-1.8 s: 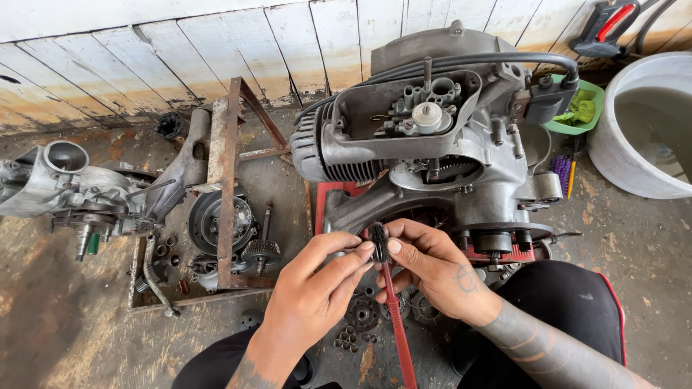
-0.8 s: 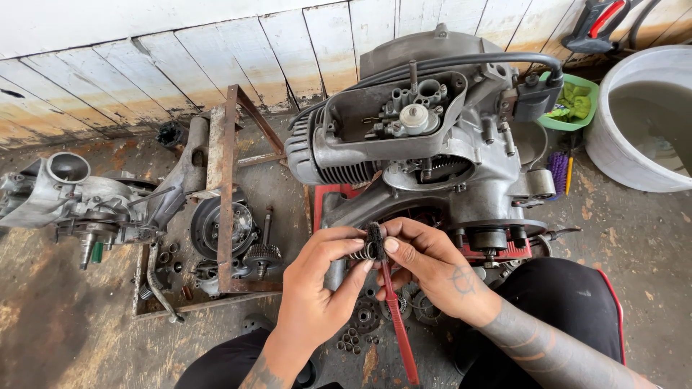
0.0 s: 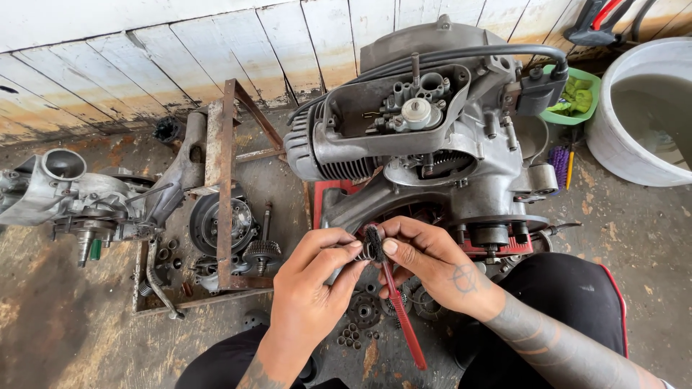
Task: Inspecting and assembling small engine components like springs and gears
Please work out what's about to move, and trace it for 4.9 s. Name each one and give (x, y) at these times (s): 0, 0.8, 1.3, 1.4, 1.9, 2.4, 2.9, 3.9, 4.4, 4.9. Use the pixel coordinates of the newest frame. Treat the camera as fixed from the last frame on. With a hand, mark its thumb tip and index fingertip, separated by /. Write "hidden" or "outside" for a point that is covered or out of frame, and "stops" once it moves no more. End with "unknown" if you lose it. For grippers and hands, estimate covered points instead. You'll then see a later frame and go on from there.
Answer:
small metal coil spring: (365, 253) (374, 249) (365, 248) (368, 248) (375, 246) (369, 249) (367, 249) (374, 248) (374, 241) (373, 243)
left hand: (364, 265)/(356, 252) (368, 266)/(363, 253) (365, 264)/(361, 235) (367, 262)/(370, 239) (368, 262)/(377, 236) (364, 262)/(364, 256) (368, 264)/(360, 241) (369, 262)/(367, 256) (374, 260)/(373, 235) (371, 256)/(372, 232)

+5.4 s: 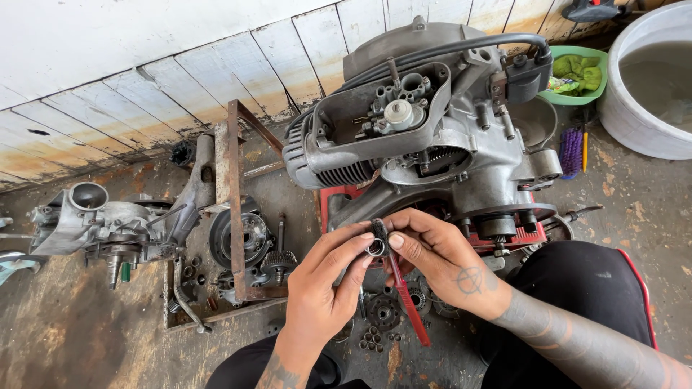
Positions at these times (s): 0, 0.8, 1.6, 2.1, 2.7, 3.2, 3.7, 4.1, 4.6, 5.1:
red toothbrush with black bristles: (400, 283) (412, 287) (387, 238) (382, 251) (379, 244) (376, 248) (375, 247) (375, 236) (379, 241) (379, 245)
small metal coil spring: (374, 247) (363, 247) (353, 244) (357, 254) (357, 251) (354, 246) (353, 246) (359, 245) (358, 248) (353, 249)
left hand: (369, 260)/(372, 238) (365, 262)/(362, 236) (358, 263)/(340, 233) (367, 273)/(353, 244) (363, 270)/(352, 245) (358, 262)/(351, 237) (356, 255)/(349, 243) (357, 255)/(354, 238) (354, 263)/(351, 235) (351, 260)/(351, 234)
right hand: (395, 238)/(379, 233) (395, 248)/(382, 235) (401, 252)/(388, 235) (392, 263)/(380, 248) (391, 251)/(377, 239) (391, 257)/(374, 241) (390, 257)/(375, 240) (386, 247)/(378, 230) (395, 244)/(382, 234) (395, 248)/(380, 239)

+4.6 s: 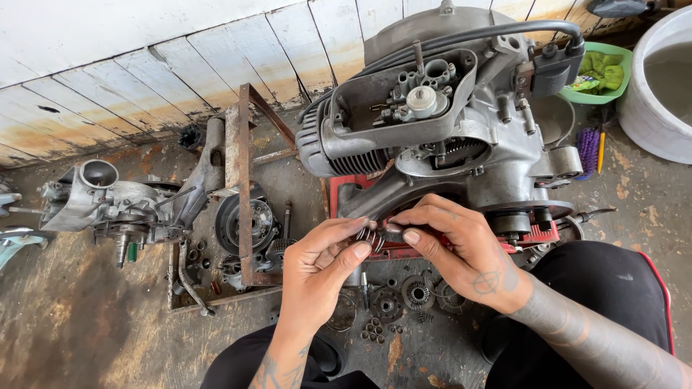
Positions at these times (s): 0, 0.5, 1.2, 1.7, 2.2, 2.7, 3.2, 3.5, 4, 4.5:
red toothbrush with black bristles: (394, 231) (393, 236) (392, 240) (390, 245) (390, 247) (390, 247) (391, 240) (393, 237) stops
left hand: (366, 252)/(364, 223) (364, 250)/(365, 223) (372, 249)/(372, 224) (376, 252)/(367, 233) (379, 254)/(369, 237) (381, 252)/(369, 238) (367, 248)/(365, 217) (366, 245)/(365, 214) (370, 250)/(365, 226) (366, 247)/(369, 225)
right hand: (410, 236)/(397, 225) (410, 240)/(395, 230) (408, 246)/(392, 232) (409, 253)/(391, 234) (406, 256)/(391, 239) (408, 256)/(391, 239) (409, 251)/(392, 230) (410, 246)/(394, 230) (413, 240)/(398, 225) (412, 241)/(399, 226)

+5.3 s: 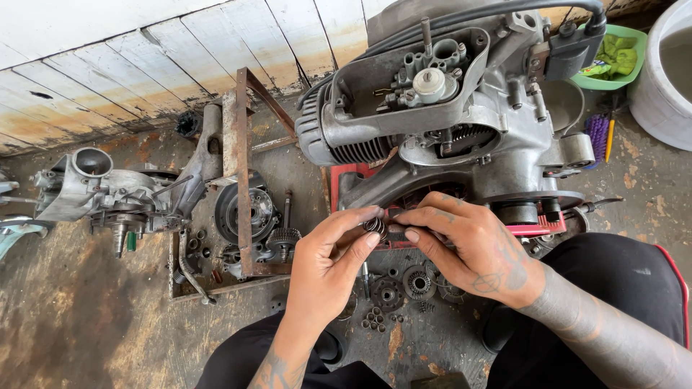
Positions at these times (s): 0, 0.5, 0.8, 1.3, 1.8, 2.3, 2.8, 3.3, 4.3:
red toothbrush with black bristles: (396, 230) (395, 233) (395, 236) (398, 228) (398, 228) (399, 227) (399, 226) (399, 227) (409, 218)
small metal coil spring: (374, 226) (369, 230) (366, 229) (377, 227) (377, 225) (378, 227) (380, 226) (379, 226) (389, 233)
left hand: (376, 242)/(377, 212) (381, 243)/(372, 224) (384, 242)/(371, 225) (375, 241)/(376, 205) (375, 243)/(378, 209) (379, 243)/(377, 214) (379, 242)/(379, 212) (384, 243)/(377, 217) (385, 248)/(389, 217)
right hand: (416, 237)/(398, 221) (415, 243)/(398, 221) (413, 247)/(395, 226) (416, 235)/(403, 219) (414, 236)/(402, 217) (415, 234)/(403, 216) (415, 232)/(403, 214) (415, 239)/(403, 216) (430, 223)/(412, 208)

